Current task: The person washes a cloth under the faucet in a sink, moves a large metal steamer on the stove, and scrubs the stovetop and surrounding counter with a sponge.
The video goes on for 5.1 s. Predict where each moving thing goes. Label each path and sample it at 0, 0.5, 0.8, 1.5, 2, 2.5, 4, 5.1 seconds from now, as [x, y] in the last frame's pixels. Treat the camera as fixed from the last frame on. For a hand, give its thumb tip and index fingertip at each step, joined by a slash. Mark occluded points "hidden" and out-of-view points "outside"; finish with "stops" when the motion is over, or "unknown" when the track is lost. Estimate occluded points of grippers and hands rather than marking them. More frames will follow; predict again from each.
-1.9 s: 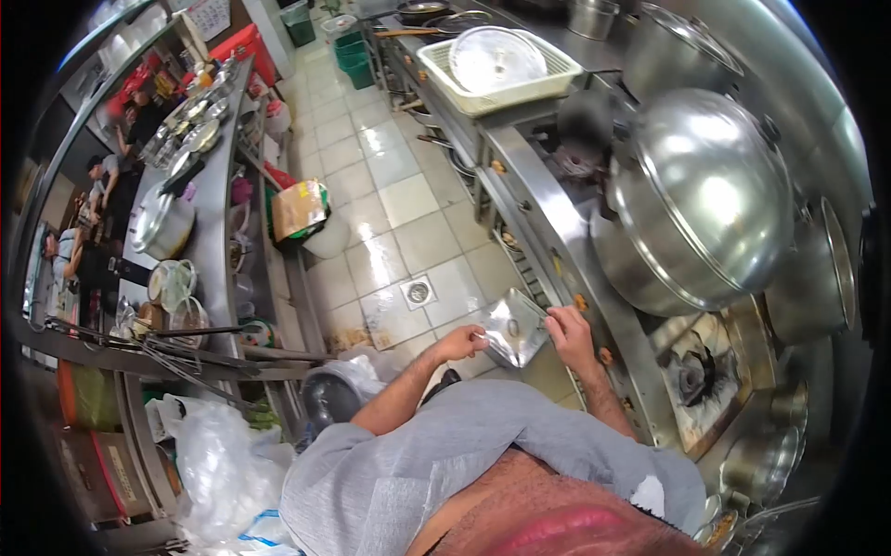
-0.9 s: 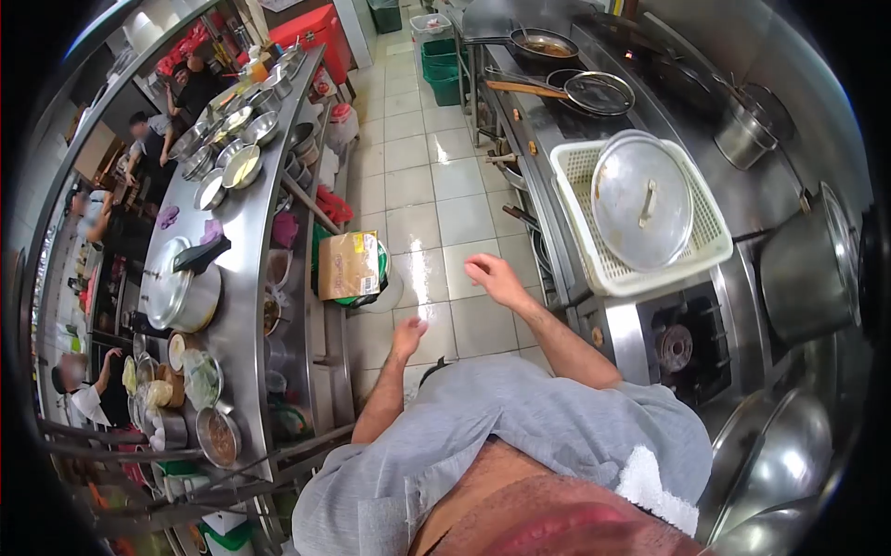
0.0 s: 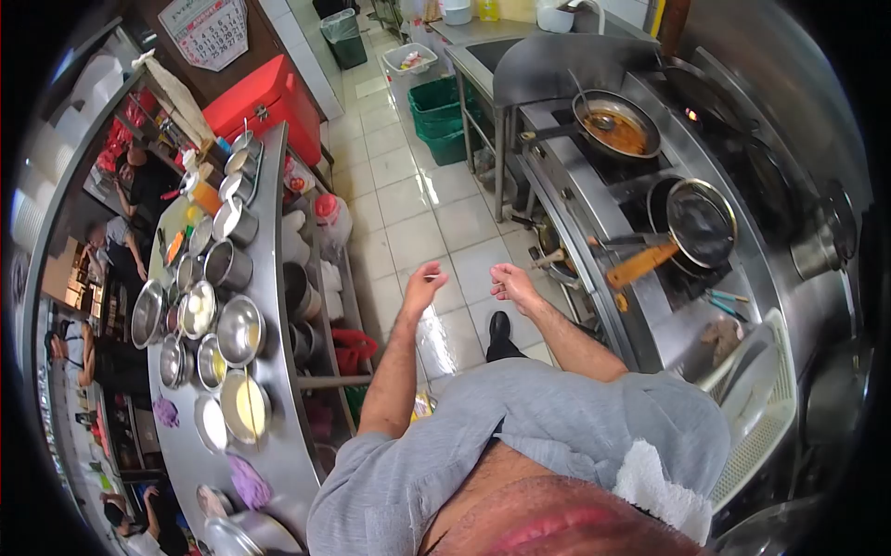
white plastic tub: [457, 11] [457, 11] [457, 11] [457, 11] [455, 4] outside outside hidden
teal cloth: hidden hidden hidden hidden hidden [454, 10] [447, 98] [530, 426]
black scouring sponge: hidden hidden hidden hidden hidden hidden [460, 75] [550, 446]
left hand: [445, 275]/[437, 266] [419, 197]/[409, 193] [408, 116]/[403, 106] [453, 9]/outside [449, 5]/[447, 4] outside [456, 71]/[471, 72] [533, 434]/[558, 444]
right hand: [492, 265]/[491, 267] [452, 126]/[452, 130] [454, 125]/[456, 131] [458, 46]/[459, 50] outside [454, 7]/[457, 5] [455, 93]/[471, 101] [543, 455]/[555, 462]

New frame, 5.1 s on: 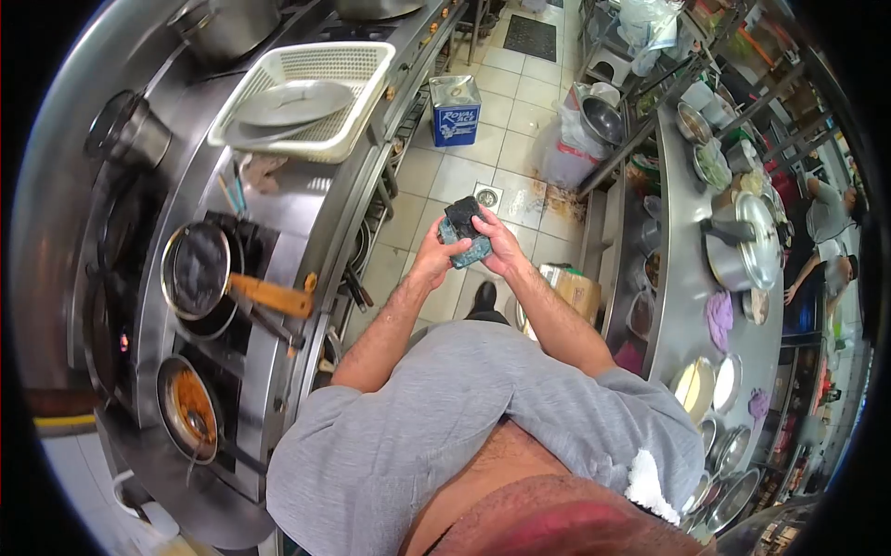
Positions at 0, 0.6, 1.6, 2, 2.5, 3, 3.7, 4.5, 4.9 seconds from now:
teal cloth: [466, 247] [480, 69] outside outside outside outside outside outside outside
black scouring sponge: [464, 217] [483, 53] outside outside hidden hidden hidden outside outside
left hand: [469, 238]/[454, 213] [478, 60]/[476, 60] outside outside outside outside outside outside outside
right hand: [475, 213]/[468, 199] [490, 48]/[484, 47] outside outside outside outside outside outside outside

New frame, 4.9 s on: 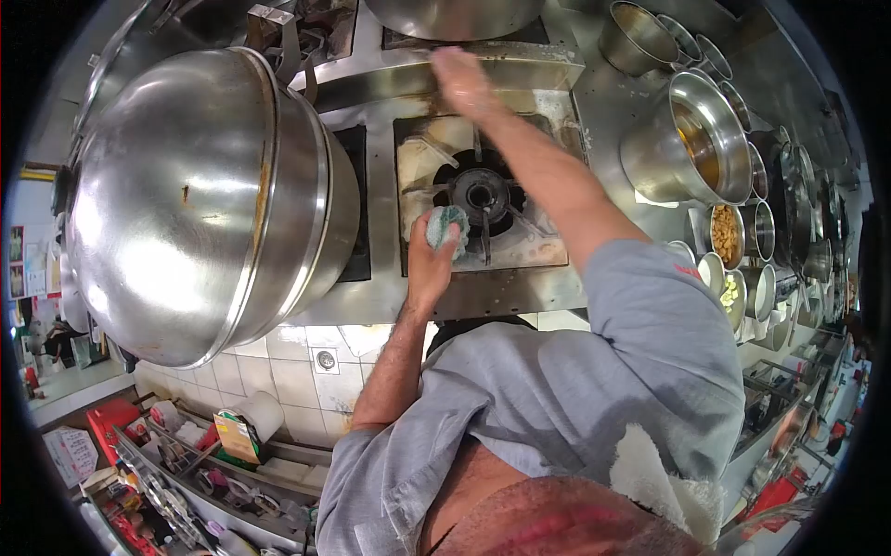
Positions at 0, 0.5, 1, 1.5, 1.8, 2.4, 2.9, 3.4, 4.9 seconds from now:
teal cloth: [447, 229] [431, 249] [436, 245] [412, 276] [408, 279] [405, 283] [422, 274] [411, 258] [438, 236]
black scouring sponge: [445, 57] [404, 59] [436, 55] [559, 46] [419, 55] [458, 54] [416, 106] [424, 104] [392, 112]
left hand: [456, 224]/[439, 210] [438, 245]/[422, 230] [441, 248]/[425, 234] [419, 278]/[403, 263] [417, 277]/[402, 262] [413, 284]/[397, 269] [433, 276]/[418, 259] [419, 255]/[404, 241] [445, 240]/[435, 218]
right hand: [449, 63]/[449, 58] [413, 72]/[409, 60] [440, 69]/[437, 58] [547, 65]/[549, 42] [423, 70]/[420, 56] [452, 64]/[452, 59] [428, 109]/[415, 103] [439, 109]/[426, 107] [421, 109]/[398, 107]

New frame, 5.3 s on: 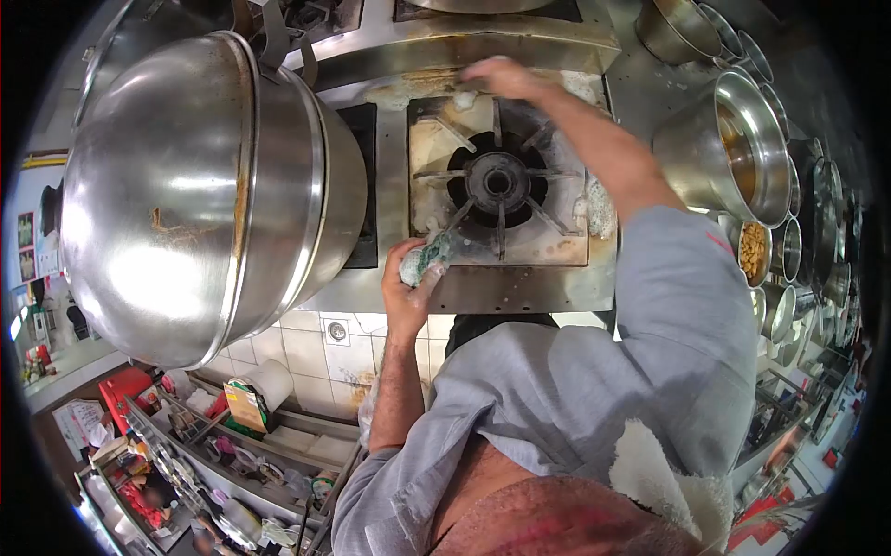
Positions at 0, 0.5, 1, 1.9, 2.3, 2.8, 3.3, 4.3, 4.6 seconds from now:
teal cloth: [426, 260] [431, 265] [440, 282] [429, 301] [425, 309] [416, 320] [417, 312] [459, 256] [447, 258]
black scouring sponge: [468, 81] [449, 82] [582, 93] [604, 236] [587, 87] [589, 106] [588, 95] [592, 102] [591, 112]
left hand: [440, 263]/[423, 241] [446, 269]/[430, 247] [452, 289]/[441, 265] unknown
right hand: [481, 76]/[455, 73] [458, 87]/[433, 82] [589, 102]/[570, 89] [606, 254]/[599, 218] [589, 106]/[579, 85] [593, 120]/[586, 103] [587, 109]/[586, 100] [602, 114]/[587, 91] [602, 123]/[586, 103]

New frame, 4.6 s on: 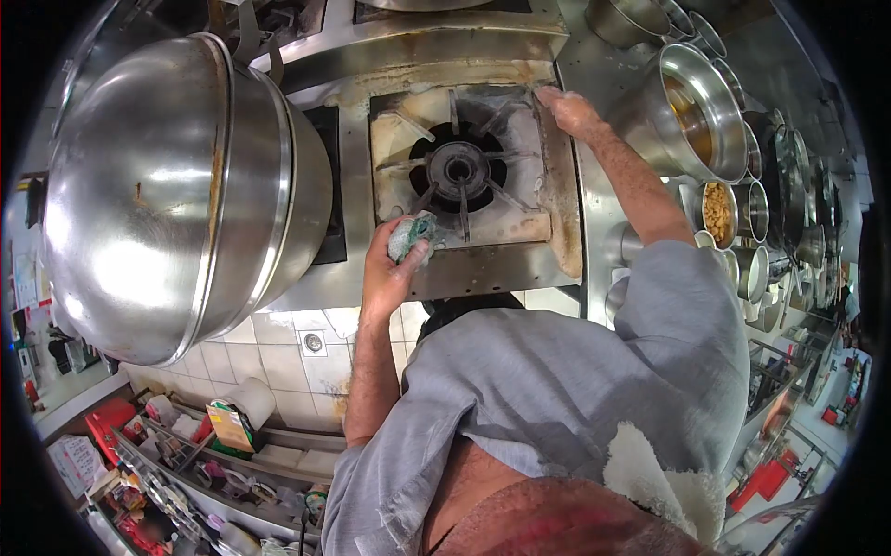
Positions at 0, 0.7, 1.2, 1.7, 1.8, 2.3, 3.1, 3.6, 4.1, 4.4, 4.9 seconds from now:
teal cloth: [412, 238] [391, 241] [393, 196] [407, 156] [414, 170] [399, 204] [425, 216] [416, 222] [421, 217] [389, 235] [375, 239]
black scouring sponge: [544, 96] [445, 49] [535, 51] [543, 38] [521, 32] [498, 22] [400, 25] [539, 26] [536, 31] [462, 41] [468, 39]
left hand: [426, 240]/[411, 217] [404, 243]/[390, 221] [399, 191]/[388, 173] [415, 150]/[403, 136] [423, 163]/[411, 148] [406, 200]/[395, 186] [434, 213]/[422, 195] [425, 216]/[412, 199] [430, 212]/[420, 196] [397, 230]/[391, 216] [380, 235]/[374, 219]
right hand: [555, 105]/[539, 87] [446, 36]/[480, 42] [518, 21]/[530, 41] [503, 47]/[527, 17] [479, 42]/[484, 17] [473, 30]/[475, 13] [397, 40]/[393, 18] [517, 37]/[523, 11] [520, 44]/[519, 19] [443, 24]/[484, 30] [437, 8]/[482, 30]

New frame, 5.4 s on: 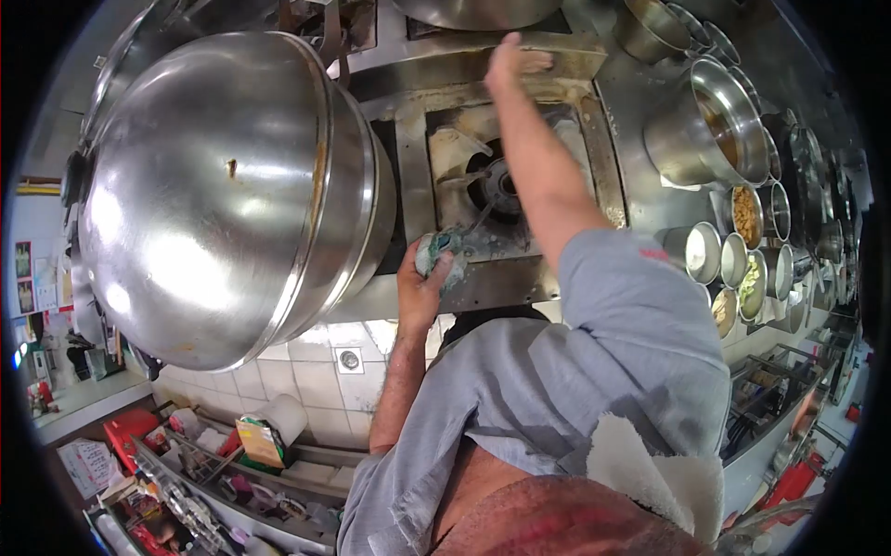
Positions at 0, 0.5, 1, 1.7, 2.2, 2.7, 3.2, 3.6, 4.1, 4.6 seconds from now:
teal cloth: [441, 254] [437, 255] [449, 241] [458, 228] [466, 227] [473, 218] [468, 222] [465, 220] [476, 209] [432, 120]
black scouring sponge: [530, 61] [505, 55] [536, 60] [543, 70] [571, 60] [552, 58] [428, 51] [451, 59] [446, 69] [482, 63]
left hand: [446, 252]/[435, 236] [445, 251]/[434, 236] [456, 241]/[445, 225] [466, 227]/[454, 210] [480, 225]/[467, 207] [481, 218]/[467, 199] [477, 222]/[464, 205] [475, 219]/[461, 203] [484, 209]/[469, 192] [446, 109]/[429, 103]
right hand: [498, 31]/[536, 56] [481, 40]/[526, 45] [514, 36]/[554, 54] [539, 42]/[563, 66] [539, 35]/[576, 52] [521, 40]/[565, 41] [434, 67]/[425, 46] [476, 75]/[451, 61] [482, 80]/[449, 69] [504, 75]/[470, 64]

